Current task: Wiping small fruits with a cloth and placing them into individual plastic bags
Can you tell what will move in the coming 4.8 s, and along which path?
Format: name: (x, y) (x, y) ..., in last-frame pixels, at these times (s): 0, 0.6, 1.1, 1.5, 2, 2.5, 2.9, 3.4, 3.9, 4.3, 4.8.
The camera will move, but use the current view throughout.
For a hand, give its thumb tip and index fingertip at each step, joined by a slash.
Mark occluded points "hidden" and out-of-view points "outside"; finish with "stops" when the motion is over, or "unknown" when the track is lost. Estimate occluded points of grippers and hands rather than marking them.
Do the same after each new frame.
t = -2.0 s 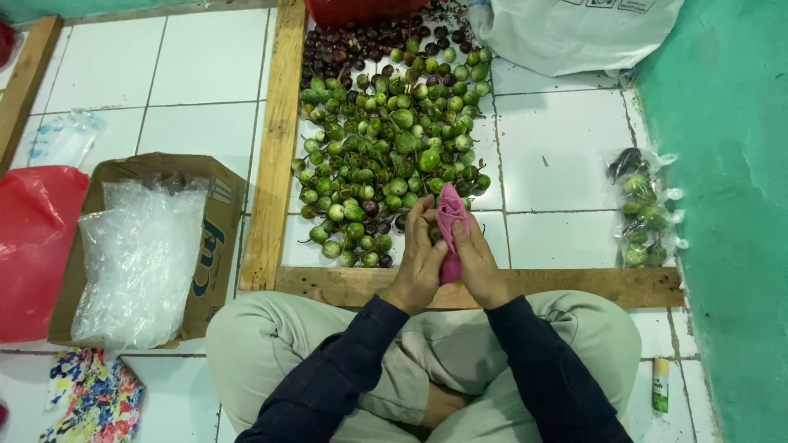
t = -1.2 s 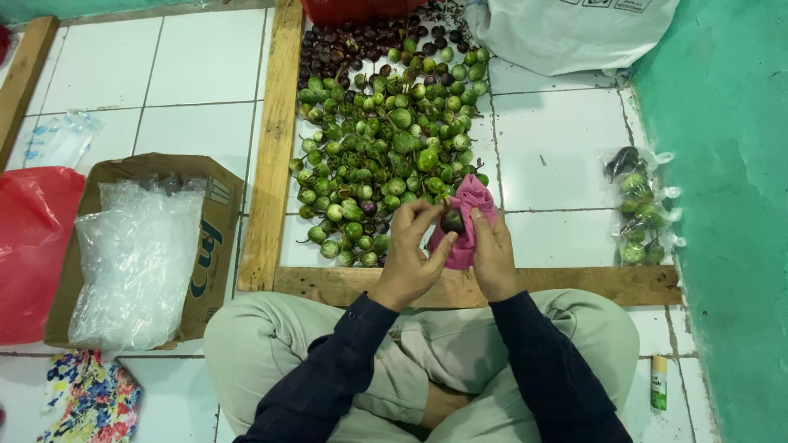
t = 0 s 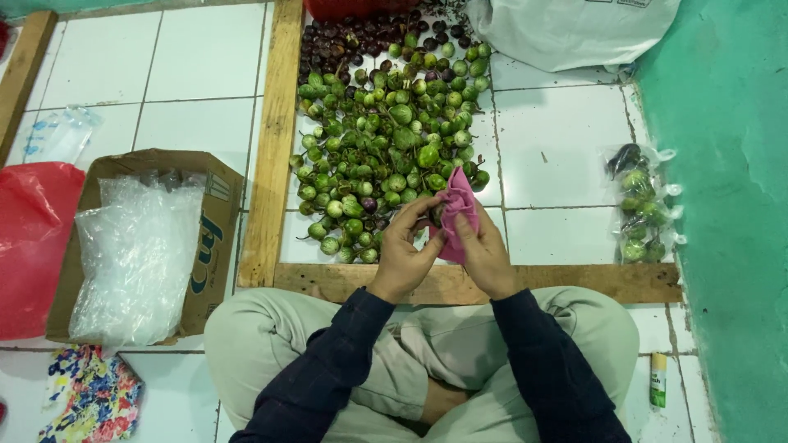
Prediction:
pink cloth: (459, 212) (472, 223) (462, 224) (464, 222) (460, 226) (460, 219) (468, 228) (462, 234) (476, 220) (440, 217) (453, 212)
small round purple eggplant: (438, 215) (453, 221) (446, 227) (445, 222) (447, 223) (449, 223) (451, 224) (442, 232) (445, 221) (436, 218) (425, 215)
left hand: (447, 228)/(441, 197) (458, 233)/(453, 203) (456, 237)/(450, 201) (454, 239)/(446, 192) (454, 235)/(452, 206) (445, 236)/(447, 196) (456, 236)/(449, 204) (453, 246)/(445, 197) (440, 225)/(441, 201) (424, 212)/(438, 214) (411, 204)/(429, 218)
right hand: (460, 212)/(446, 199) (476, 206)/(461, 202) (459, 212)/(447, 208) (479, 203)/(446, 203) (445, 223)/(441, 219) (466, 214)/(445, 206) (474, 215)/(461, 214) (450, 222)/(444, 220) (488, 207)/(469, 215) (427, 230)/(440, 194) (447, 222)/(449, 191)

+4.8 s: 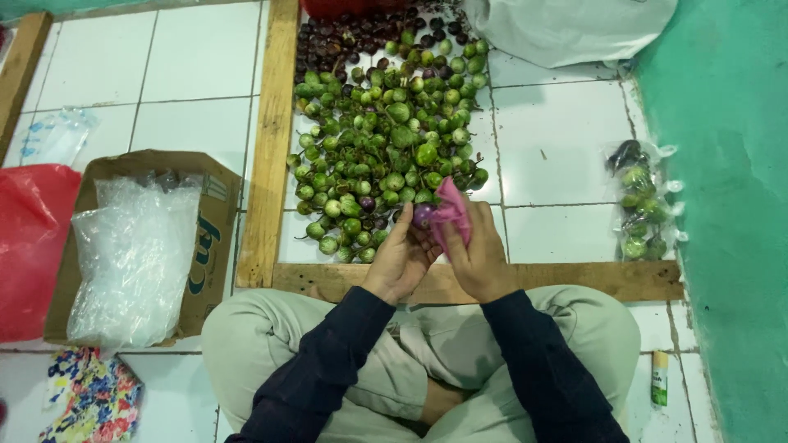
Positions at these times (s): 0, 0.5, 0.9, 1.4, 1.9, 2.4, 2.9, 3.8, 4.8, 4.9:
pink cloth: (452, 212) (444, 221) (449, 226) (473, 219) (458, 220) (476, 218) (463, 224) (462, 222) (465, 227) (467, 226)
small round purple eggplant: (424, 215) (424, 225) (431, 230) (448, 231) (450, 231) (453, 231) (441, 228) (441, 227) (445, 237) (446, 235)
left hand: (410, 204)/(429, 218) (420, 213)/(431, 220) (446, 238)/(431, 202) (455, 244)/(443, 219) (436, 221)/(440, 207) (445, 221)/(451, 212) (451, 236)/(441, 213) (448, 231)/(445, 214) (433, 221)/(447, 216) (434, 220)/(450, 216)
right hand: (446, 222)/(448, 191) (436, 225)/(437, 217) (435, 234)/(441, 221) (453, 210)/(456, 202) (448, 224)/(451, 210) (457, 210)/(457, 200) (456, 222)/(448, 211) (460, 223)/(456, 214) (451, 229)/(456, 221) (453, 225)/(456, 217)

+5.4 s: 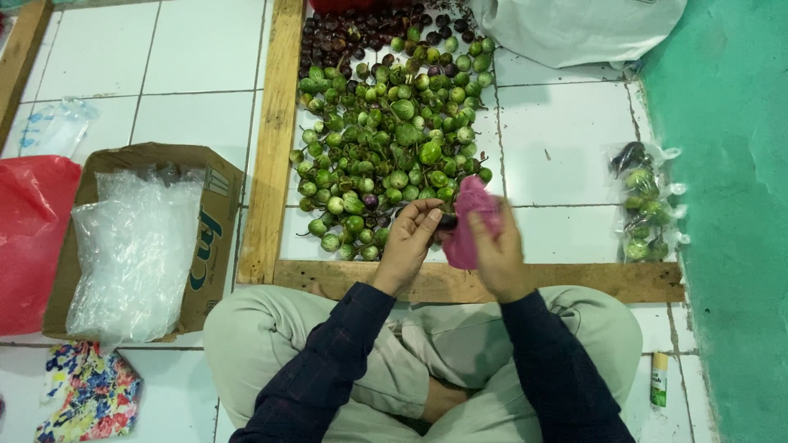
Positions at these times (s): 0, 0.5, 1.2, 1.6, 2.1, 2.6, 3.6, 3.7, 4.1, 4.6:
pink cloth: (472, 221) (440, 230) (442, 225) (463, 221) (461, 222) (463, 233) (460, 232) (451, 230) (446, 238) (444, 245)
small round purple eggplant: (447, 221) hidden hidden (428, 209) (436, 213) (448, 218) (438, 219) (427, 221) (423, 225) (422, 234)
left hand: (437, 212)/(442, 203) (423, 210)/(427, 207) (422, 199)/(432, 205) (414, 199)/(429, 209) (429, 207)/(438, 197) (446, 220)/(447, 201) (427, 210)/(434, 211) (416, 206)/(430, 211) (410, 206)/(426, 220) (410, 206)/(426, 225)
right hand: (466, 214)/(466, 208) (433, 239)/(434, 222) (435, 230)/(436, 228) (457, 217)/(460, 209) (457, 206)/(457, 202) (466, 209)/(456, 210) (454, 218)/(452, 215) (442, 225)/(448, 220) (434, 229)/(435, 220) (432, 232)/(433, 232)

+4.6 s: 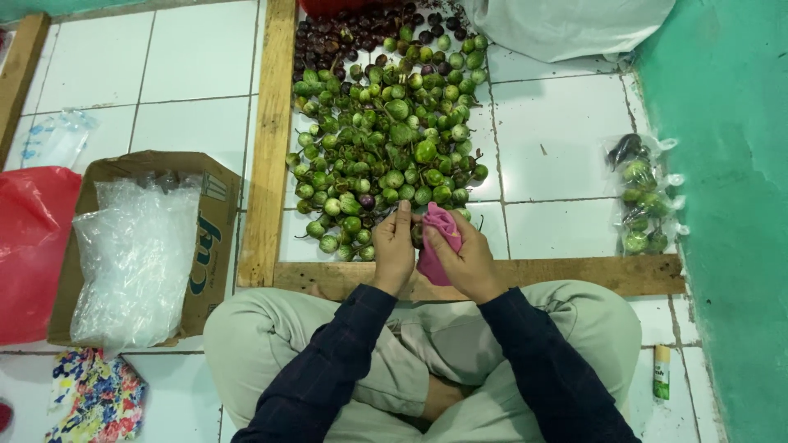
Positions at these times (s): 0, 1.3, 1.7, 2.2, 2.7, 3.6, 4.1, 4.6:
pink cloth: (438, 240) (495, 217) (512, 207) (506, 202) (483, 204) (473, 210) (446, 226) (446, 220)
small round purple eggplant: (417, 230) (430, 278) (427, 281) (420, 281) stops
left hand: (405, 203)/(421, 221) (430, 289)/(428, 267) (429, 290)/(423, 269) (445, 282)/(417, 262) (358, 229)/(352, 232) (410, 236)/(405, 231) (442, 235)/(440, 224) (428, 216)/(431, 204)
right hand: (426, 227)/(428, 227) (512, 195)/(503, 194) (545, 191)/(529, 184) (527, 190)/(516, 183) (495, 191)/(492, 187) (484, 194)/(477, 193) (431, 215)/(433, 215) (449, 201)/(440, 193)

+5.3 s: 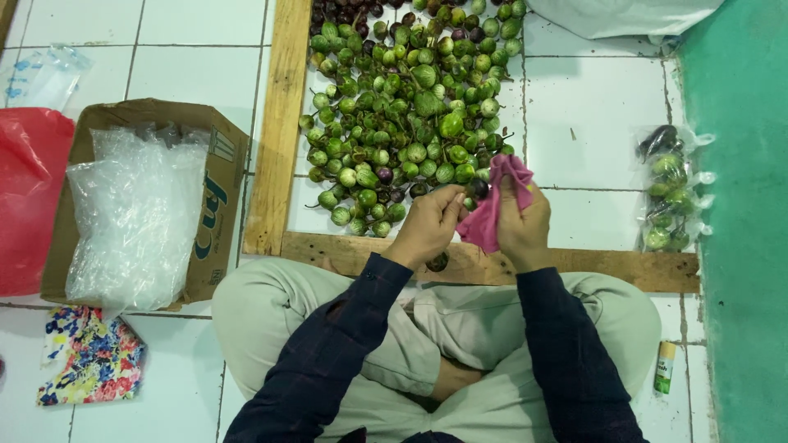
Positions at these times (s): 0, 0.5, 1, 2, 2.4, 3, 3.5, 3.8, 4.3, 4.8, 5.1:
pink cloth: (495, 203) (488, 210) (484, 209) (493, 215) (476, 216) (492, 210) (480, 216) (486, 219) (513, 195) (484, 210) (492, 200)
small round purple eggplant: (477, 190) hidden hidden (478, 207) (471, 204) (460, 200) (456, 204) (460, 206) (461, 187) stops
left hand: (460, 198)/(472, 198) (472, 205)/(472, 227) (467, 211)/(467, 217) (475, 201)/(486, 199) (458, 193)/(472, 178) (455, 188)/(472, 175) (470, 204)/(474, 181) (476, 215)/(478, 183) (457, 185)/(456, 171) (463, 190)/(469, 178) (458, 189)/(467, 176)
right hand: (504, 166)/(484, 176) (482, 185)/(478, 184) (483, 187)/(479, 175) (504, 180)/(482, 193) (469, 200)/(465, 185) (503, 175)/(491, 171) (464, 190)/(466, 183) (468, 197)/(472, 191) (529, 169)/(523, 165) (476, 188)/(479, 197) (490, 184)/(486, 179)

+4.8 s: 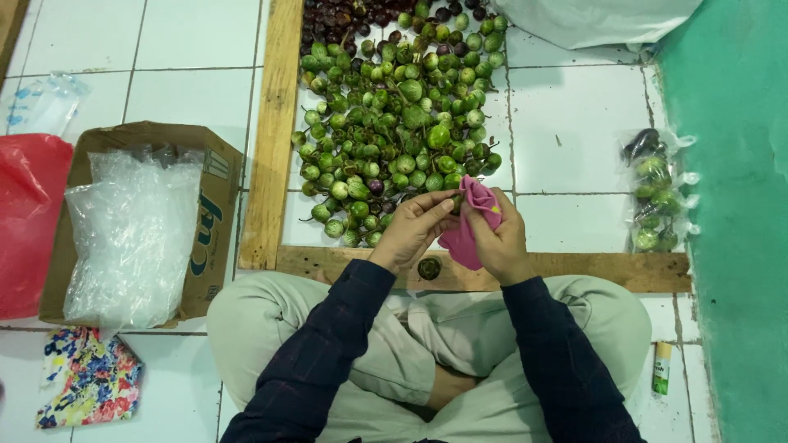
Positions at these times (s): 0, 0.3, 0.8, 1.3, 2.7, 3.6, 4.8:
pink cloth: (473, 221) (479, 212) (475, 220) (479, 224) (501, 212) (494, 219) (499, 223)
small round purple eggplant: (458, 203) (456, 200) (460, 209) (464, 214) (441, 210) (447, 212) (408, 265)
left hand: (452, 203)/(458, 191) (448, 201)/(457, 189) (459, 212)/(461, 192) (462, 220)/(464, 197) (444, 204)/(446, 193) (448, 202)/(452, 190) (411, 270)/(408, 263)
right hand: (464, 200)/(467, 209) (477, 197)/(473, 191) (474, 194)/(472, 196) (474, 197)/(479, 201) (505, 185)/(499, 177) (484, 207)/(504, 173) (488, 209)/(498, 208)

